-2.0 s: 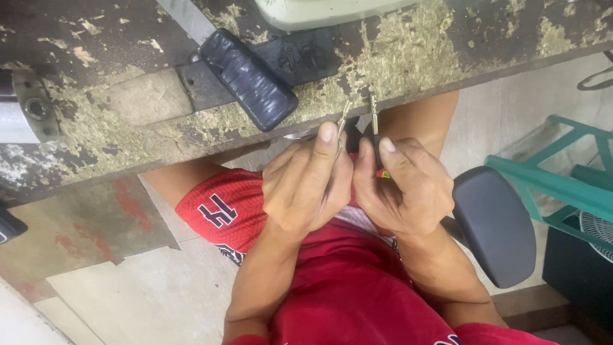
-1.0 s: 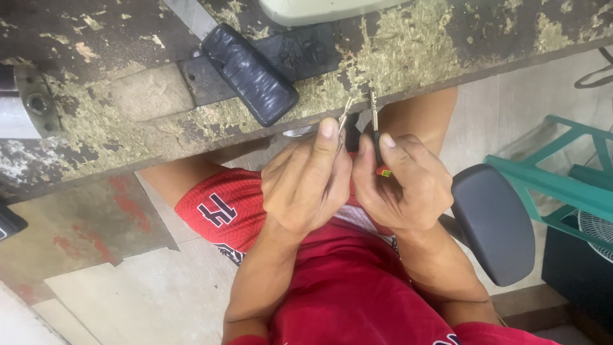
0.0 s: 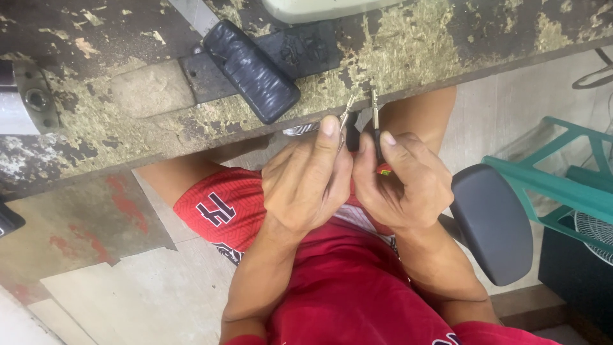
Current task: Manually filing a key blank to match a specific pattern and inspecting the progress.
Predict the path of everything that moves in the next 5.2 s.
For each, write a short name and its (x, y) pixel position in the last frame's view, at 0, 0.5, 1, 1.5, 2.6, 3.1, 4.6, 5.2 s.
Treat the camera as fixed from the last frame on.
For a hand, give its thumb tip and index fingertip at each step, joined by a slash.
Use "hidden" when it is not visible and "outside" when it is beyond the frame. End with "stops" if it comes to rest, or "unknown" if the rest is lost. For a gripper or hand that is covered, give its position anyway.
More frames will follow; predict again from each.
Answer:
left hand: (333, 131)/(340, 117) (333, 132)/(340, 119) (332, 133)/(338, 120) (339, 137)/(340, 121) (343, 139)/(339, 122) (338, 135)/(340, 119) (329, 132)/(339, 117) (333, 136)/(341, 120)

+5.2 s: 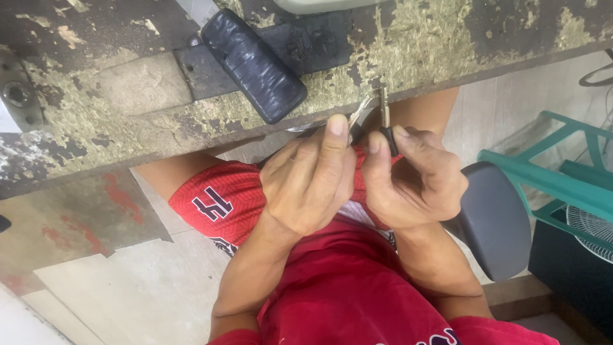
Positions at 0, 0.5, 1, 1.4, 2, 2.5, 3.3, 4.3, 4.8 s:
silver key blank: (358, 113) (357, 116) (345, 125) (340, 124) (345, 122) (345, 163) (334, 202) (243, 175) (83, 141)
key with black head: (386, 122) (386, 121) (386, 121) (387, 121) (388, 120) (400, 156) (372, 197) outside (550, 2)
left hand: (338, 136)/(349, 120) (344, 135)/(351, 115) (341, 137)/(331, 126) (336, 139)/(335, 128) (338, 135)/(330, 125) (329, 185)/(336, 168) (328, 216)/(324, 206) (235, 193)/(234, 180) (69, 157)/(61, 144)
right hand: (375, 137)/(399, 133) (374, 138)/(397, 133) (375, 135)/(404, 135) (375, 136)/(403, 136) (377, 136)/(405, 135) (393, 172)/(419, 169) (371, 209)/(395, 205) outside (276, 106)/(278, 68)

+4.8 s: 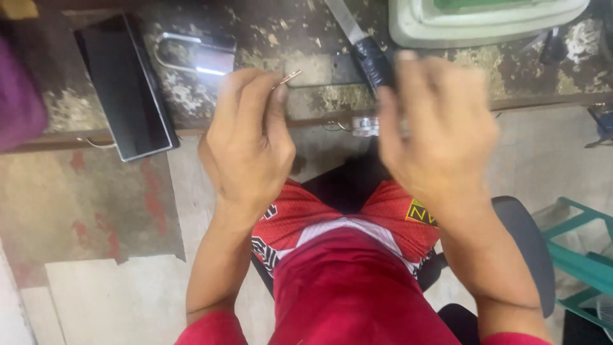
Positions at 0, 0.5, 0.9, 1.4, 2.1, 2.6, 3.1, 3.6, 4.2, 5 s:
silver key blank: (288, 79) (305, 65) (316, 104) (311, 120) (309, 114) (309, 114) (307, 113) (306, 110) (307, 112) hidden
flat file with black taped handle: (358, 38) (371, 25) (365, 92) (365, 123) (352, 131) (353, 133) (359, 166) (342, 141) (360, 141) (354, 157)
left hand: (276, 86)/(278, 77) (294, 73)/(298, 64) (293, 121)/(306, 105) (283, 136)/(305, 121) (290, 129)/(302, 120) (275, 137)/(302, 118) (272, 132)/(302, 114) (275, 129)/(301, 117) (278, 124)/(300, 118) (277, 124)/(299, 117)
right hand: (388, 85)/(405, 56) (379, 56)/(391, 11) (378, 140)/(386, 100) (375, 157)/(386, 139) (357, 154)/(367, 128) (354, 155)/(364, 135) (376, 187)/(371, 166) (362, 171)/(356, 150) (359, 168)/(370, 139) (358, 178)/(367, 155)

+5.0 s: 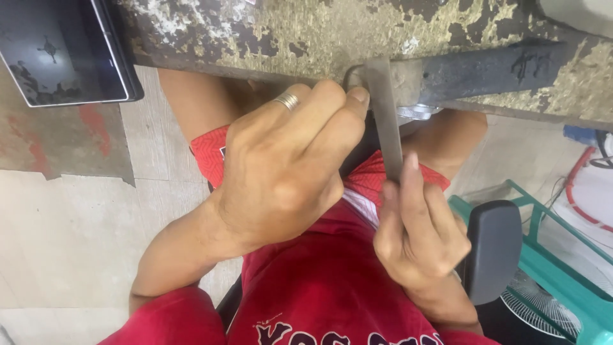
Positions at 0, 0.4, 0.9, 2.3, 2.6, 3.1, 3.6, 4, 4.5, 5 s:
silver key blank: hidden hidden hidden hidden (373, 89) (375, 89) (376, 89) (376, 89) (388, 117) (503, 190)
flat file with black taped handle: (390, 149) (395, 156) (383, 102) (383, 102) (433, 114) (384, 96) (401, 161) (425, 101) (446, 56) (470, 4)
left hand: (323, 106)/(356, 99) (323, 105)/(357, 93) (323, 112)/(361, 92) (359, 87)/(343, 132) (351, 105)/(348, 126) (342, 91)/(338, 132) (342, 83)/(343, 119) (351, 90)/(346, 115) (364, 131)/(377, 122) (467, 222)/(490, 183)
right hand: (392, 180)/(412, 155) (397, 191)/(416, 169) (387, 147)/(403, 113) (385, 144)/(410, 123) (418, 158)/(449, 136) (395, 145)/(417, 119) (402, 193)/(424, 172) (416, 146)/(445, 109) unknown

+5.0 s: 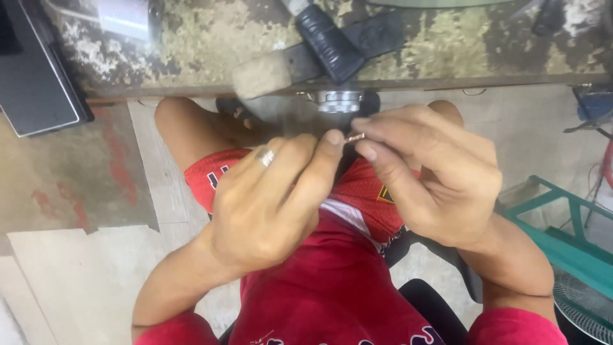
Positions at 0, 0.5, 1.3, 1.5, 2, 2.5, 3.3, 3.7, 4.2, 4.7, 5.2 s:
silver key blank: (351, 140) (348, 145) (327, 153) (327, 151) (331, 145) (323, 126) (303, 128) (313, 126) (360, 136) (362, 129) (367, 132)
key with black head: (550, 13) (550, 13) (550, 13) (550, 13) (550, 13) (547, 25) (544, 36) (346, 139) (375, 133) (376, 127) (383, 132)
left hand: (307, 164)/(333, 134) (321, 166)/(329, 150) (331, 161)/(324, 156) (334, 158)/(324, 155) (325, 155)/(327, 142) (303, 141)/(309, 133) (290, 136)/(282, 130) (297, 138)/(290, 126) (347, 158)/(340, 139) (353, 149)/(342, 129) (354, 152)/(343, 131)
right hand: (361, 144)/(362, 126) (364, 141)/(361, 130) (353, 145)/(346, 128) (352, 148)/(345, 128) (353, 134)/(346, 117) (507, 27)/(539, 19) (545, 51)/(551, 44) (368, 137)/(371, 125) (354, 152)/(360, 145) (356, 142)/(359, 137) (358, 150)/(364, 140)

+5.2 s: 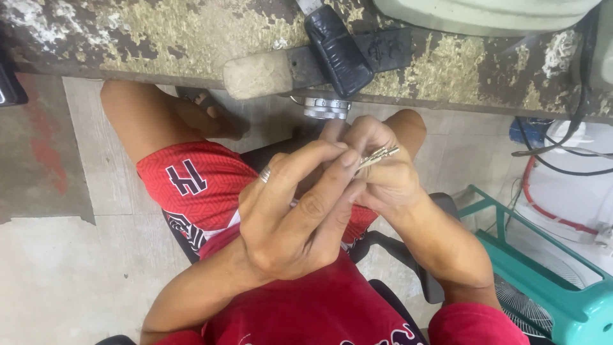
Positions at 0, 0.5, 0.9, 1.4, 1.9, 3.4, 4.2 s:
silver key blank: (371, 158) (365, 173) (365, 174) (349, 168) (349, 159) (333, 156) (327, 155)
key with black head: (382, 156) (378, 173) (375, 174) (361, 166) (357, 155) (342, 152) (337, 148)
left hand: (352, 176)/(347, 156) (345, 192)/(343, 170) (344, 193)/(342, 177) (318, 185)/(335, 177) (325, 181)/(334, 168) (323, 171)/(315, 165) (320, 172)/(307, 171)
right hand: (349, 168)/(356, 158) (351, 181)/(351, 165) (347, 179)/(347, 169) (340, 175)/(330, 165) (340, 169)/(328, 156) (338, 166)/(316, 156) (334, 165)/(316, 150)

